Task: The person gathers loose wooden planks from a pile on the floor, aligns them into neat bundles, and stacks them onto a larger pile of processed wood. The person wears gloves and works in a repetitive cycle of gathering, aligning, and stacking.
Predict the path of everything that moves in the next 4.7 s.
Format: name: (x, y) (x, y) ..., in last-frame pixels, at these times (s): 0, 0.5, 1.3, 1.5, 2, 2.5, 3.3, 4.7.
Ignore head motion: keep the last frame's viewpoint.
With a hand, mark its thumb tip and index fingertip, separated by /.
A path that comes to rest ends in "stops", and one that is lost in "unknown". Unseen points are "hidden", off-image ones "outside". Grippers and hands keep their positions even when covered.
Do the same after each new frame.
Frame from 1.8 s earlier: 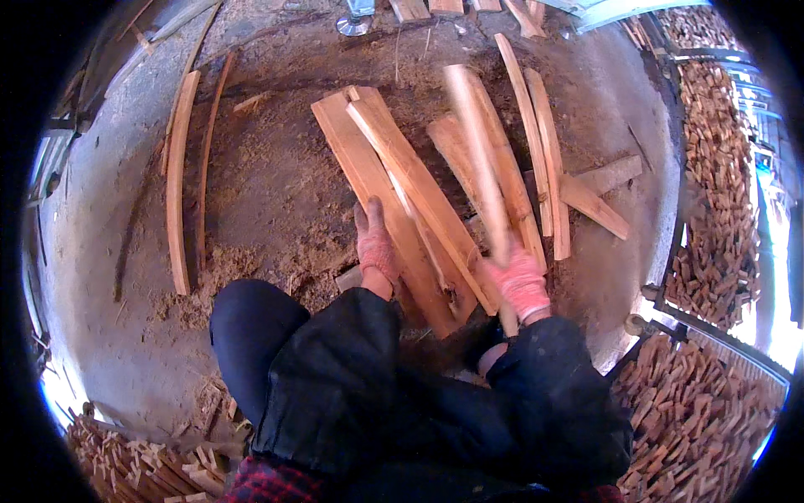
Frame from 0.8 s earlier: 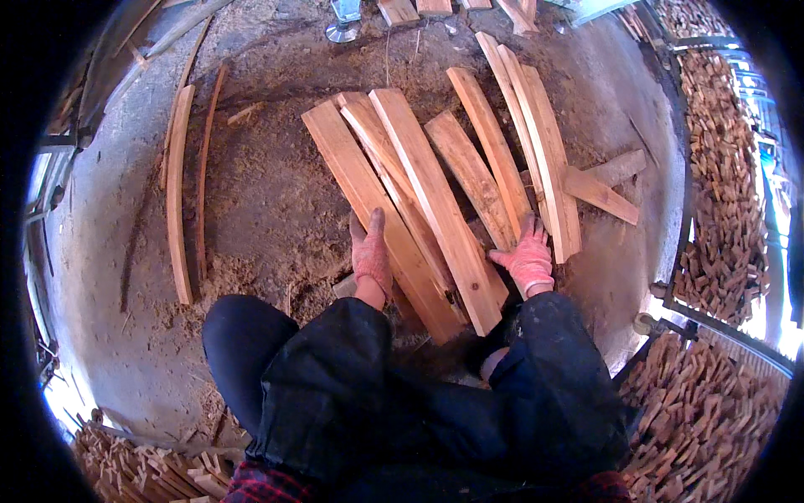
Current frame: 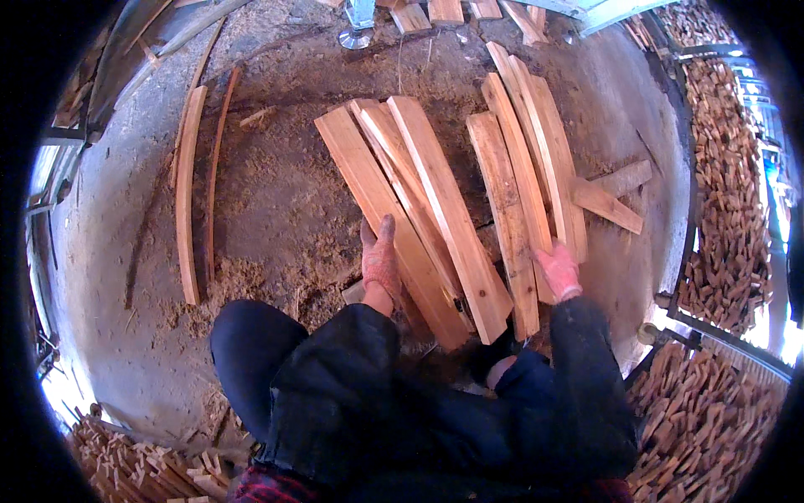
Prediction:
wide reddish plank: (391, 229) (393, 229) (392, 227) (393, 231) (361, 198) (367, 208) (370, 219) (378, 219)
narrow orange plank: (525, 182) (470, 185) stops
speckled wide plank: (506, 220) (507, 211) (505, 209) (490, 197) (415, 242) stops
long pale plank: (528, 130) (528, 130) (528, 130) (528, 130) (528, 117) (546, 171) (432, 220) (432, 220)
pale wide-grained plank: (550, 157) (550, 157) (550, 157) (550, 157) (552, 146) (528, 182) (420, 211) (420, 211)
smooth pale plank: hidden hidden hidden hidden (597, 182) (597, 182) (597, 182) (592, 209)
dark bark-edged slat: hidden hidden hidden hidden hidden (513, 234) (540, 234) (260, 172)
left hand: (388, 218)/(378, 214) (380, 217)/(379, 218) (381, 214)/(374, 221) (381, 219)/(376, 220) (371, 222)/(367, 223) (373, 220)/(375, 223) (382, 219)/(385, 224) (390, 220)/(373, 220)
right hand: (535, 250)/(547, 243) (498, 265)/(530, 245) (517, 258)/(540, 259) (484, 266)/(509, 251) (531, 212)/(566, 180) (543, 248)/(551, 230) (532, 263)/(547, 255) (592, 234)/(600, 241)

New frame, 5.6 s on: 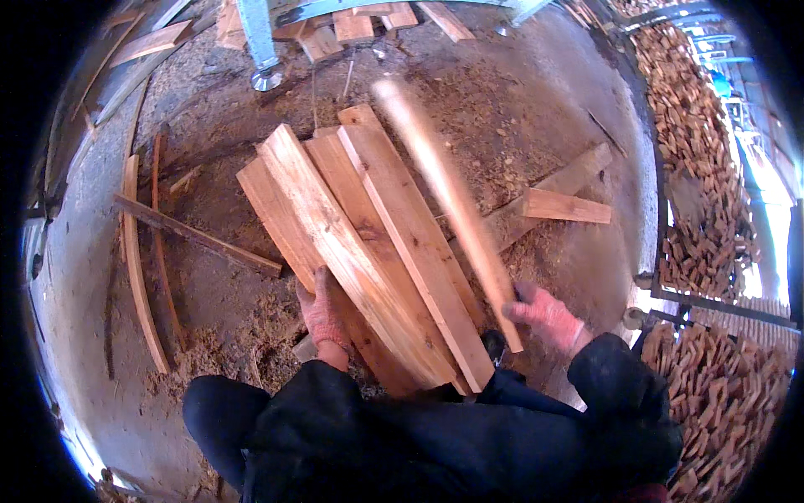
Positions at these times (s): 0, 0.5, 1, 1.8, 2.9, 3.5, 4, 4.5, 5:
wide reddish plank: (314, 270) (309, 266) (318, 262) (315, 276) (310, 261) (297, 312) hidden hidden hidden
speckled wide plank: (340, 302) (340, 302) (340, 302) (317, 288) (335, 282) (377, 353) hidden hidden hidden
long pale plank: (362, 267) (362, 267) (362, 267) (345, 266) hidden hidden hidden hidden hidden
pale wide-grained plank: (349, 258) (349, 258) (349, 258) (376, 264) (387, 268) (420, 311) hidden hidden hidden
tan plank: (459, 214) (431, 206) (431, 206) (431, 206) (409, 222) (454, 260) hidden hidden hidden
short wood offcut: (568, 207) (579, 213) (604, 210) (638, 42) hidden hidden hidden hidden hidden
left hand: (321, 273)/(315, 267) (324, 270)/(317, 266) (332, 265)/(320, 262) (288, 273)/(321, 261) (299, 271)/(340, 251) (304, 352)/(362, 323) unknown
right hand: (506, 310)/(509, 288) (529, 203)/(546, 205) (602, 264)/(605, 244) (480, 211)/(482, 216) (445, 227)/(427, 234) (484, 310)/(436, 273) unknown

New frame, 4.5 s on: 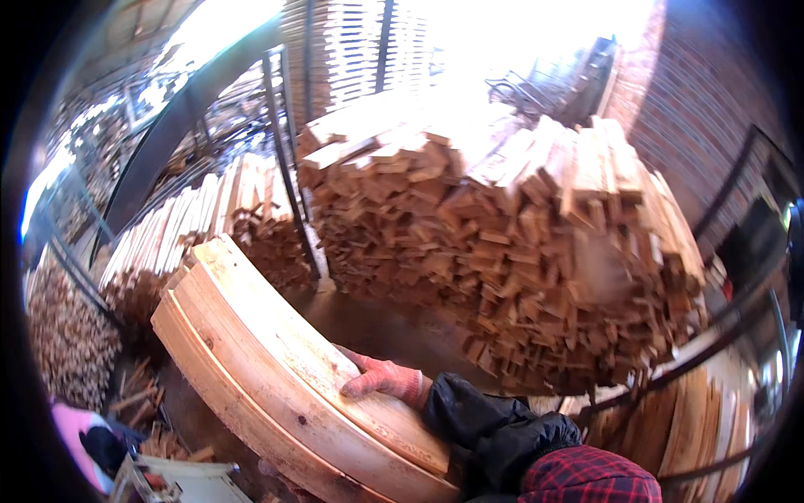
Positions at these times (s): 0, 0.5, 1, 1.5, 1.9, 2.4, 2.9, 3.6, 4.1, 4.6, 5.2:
wide reddish plank: (258, 434) (351, 304) (394, 126) hidden hidden hidden hidden hidden hidden hidden hidden
speckled wide plank: (270, 417) (396, 299) (408, 123) (460, 132) (472, 136) hidden hidden hidden hidden hidden hidden
pale wide-grained plank: (295, 396) (418, 280) (442, 144) (495, 152) (500, 164) (481, 120) (514, 120) (478, 94) hidden hidden hidden
tan plank: (314, 352) (479, 263) (507, 166) (522, 133) hidden hidden hidden hidden hidden hidden hidden
left hand: (312, 391)/(325, 371) (379, 301)/(399, 288) (457, 64)/(457, 83) (492, 98)/(480, 104) (477, 109)/(481, 113) (446, 188)/(470, 116) (489, 178)/(496, 130) (486, 141)/(463, 118) (346, 147)/(323, 151) (350, 297)/(341, 295) outside
right hand: (350, 392)/(315, 354) (493, 290)/(463, 239) (517, 126)/(498, 118) (534, 130)/(534, 124) (525, 127)/(522, 122) (437, 161)/(491, 121) (497, 153)/(524, 131) (595, 159)/(602, 148) (562, 157)/(569, 154) (481, 153)/(477, 134) (360, 471)/(330, 467)

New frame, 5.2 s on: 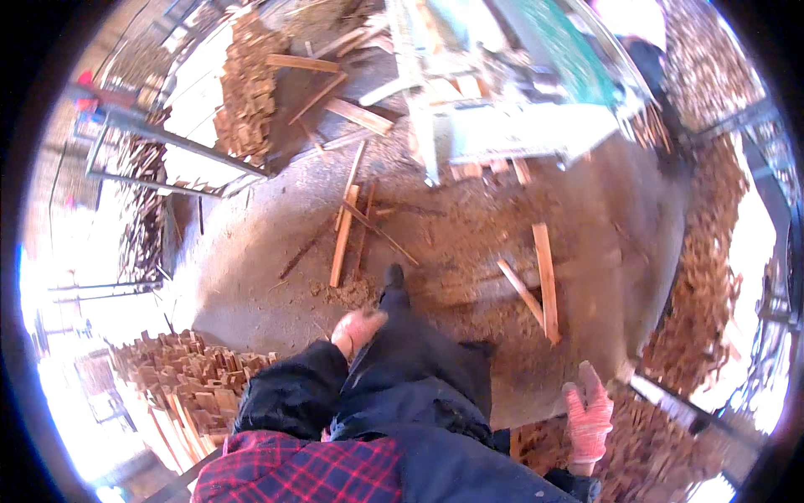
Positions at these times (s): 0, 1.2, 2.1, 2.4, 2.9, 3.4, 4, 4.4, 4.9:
dark bark-edged slat: (379, 231) (379, 231) (378, 224) (382, 215) (382, 213) (381, 209) (321, 199) (333, 197) (324, 187)
long narrow orange slat: (344, 235) (344, 235) (344, 235) (344, 235) (344, 235) (356, 216) (310, 193) (319, 203) (317, 204)
thin dark stick: (305, 249) (305, 249) (318, 241) (317, 243) (323, 238) (362, 208) (305, 188) (315, 205) (308, 205)
thin pale stick: (352, 180) (352, 180) (352, 180) (352, 180) (352, 180) (364, 183) (302, 140) (289, 170) (289, 170)
left hand: (382, 316)/(380, 318) (323, 288)/(333, 294) (349, 213)/(346, 212) (348, 218)/(348, 217) (321, 240)/(317, 237) (363, 226)/(362, 224) (312, 202)/(310, 198) (327, 229)/(316, 222) (309, 218)/(304, 219)
right hand: (566, 391)/(586, 366) (362, 239)/(374, 232) (381, 240)/(394, 236) (373, 235)/(389, 238) (371, 232)/(385, 238) (374, 238)/(375, 235) (315, 209)/(319, 204) (387, 182)/(397, 169) (384, 163)/(392, 150)

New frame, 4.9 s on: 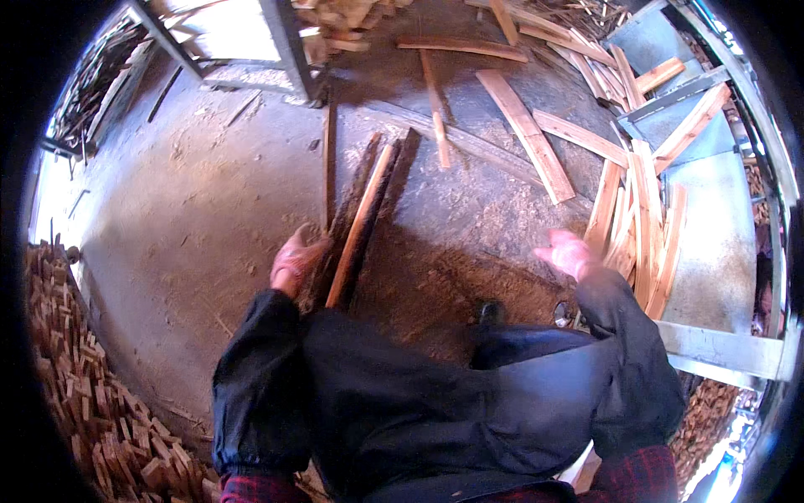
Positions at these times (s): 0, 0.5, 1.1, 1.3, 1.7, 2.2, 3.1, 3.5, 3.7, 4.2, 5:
broad brownish plank: (529, 133) (515, 137) (499, 133) (505, 137) (492, 157) stops
broad tan plank: hidden (653, 196) (653, 196) (653, 196) (653, 206) (651, 186) (503, 155) (496, 154) (492, 150) (493, 144) (513, 143)
pale knotted plank: hidden hidden hidden (662, 195) (662, 195) (662, 195) (662, 195) (646, 206) (641, 187) (588, 142) (547, 115)
left hand: (332, 244)/(315, 230) (250, 365)/(247, 351) (373, 193)/(364, 200) (400, 153)/(384, 169) (402, 166)/(400, 173) (408, 126)/(410, 133) (471, 159)/(463, 173) (476, 172)/(468, 182) (480, 178)/(473, 184) (489, 176)/(482, 180) (513, 175)/(487, 148)
right hand: (537, 253)/(551, 236) (528, 181)/(545, 155) (518, 181)/(543, 164) (513, 186)/(539, 167) (609, 223)/(639, 223) (642, 215)/(650, 224) (547, 216)/(552, 214) (606, 250)/(639, 253) (601, 246)/(625, 251) (568, 250)/(584, 237) (531, 213)/(544, 195)

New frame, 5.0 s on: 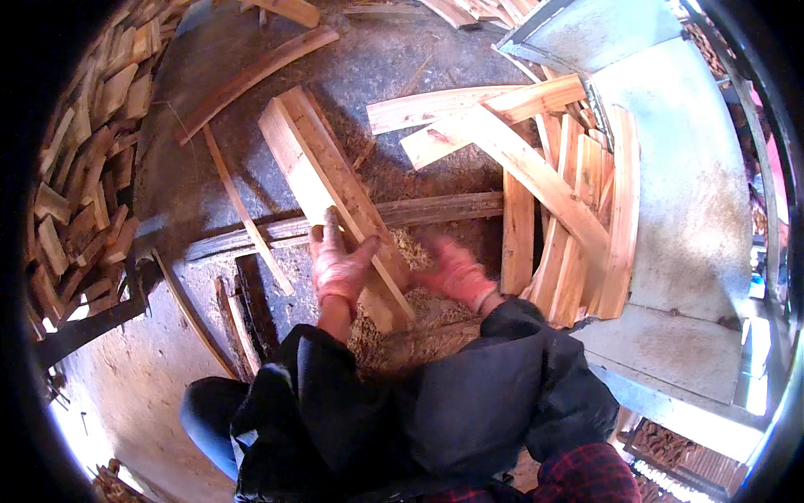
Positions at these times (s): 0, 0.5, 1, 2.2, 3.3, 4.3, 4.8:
broad tan plank: (337, 233) (296, 249) (295, 249) (285, 240) (293, 230) (319, 221) (322, 217)
pale knotted plank: (342, 207) (280, 220) (282, 226) (275, 223) (301, 217) (317, 206) (323, 205)
light orange plank: (543, 176) (529, 153) (360, 185) (363, 172) (379, 183) stops
smooth orange plank: (559, 226) (559, 226) (559, 226) (559, 226) (500, 202) (352, 209) (352, 209)
left hand: (374, 238)/(329, 211) (347, 259)/(321, 232) (339, 243)/(331, 235) (307, 254)/(322, 250) (341, 243)/(365, 237) (313, 248)/(322, 248) (324, 248)/(334, 244)
right hand: (421, 270)/(430, 229) (559, 208)/(573, 180) (415, 198)/(428, 167) (407, 240)/(409, 220) (498, 201)/(512, 197) (464, 232)/(503, 202) (573, 254)/(584, 252)

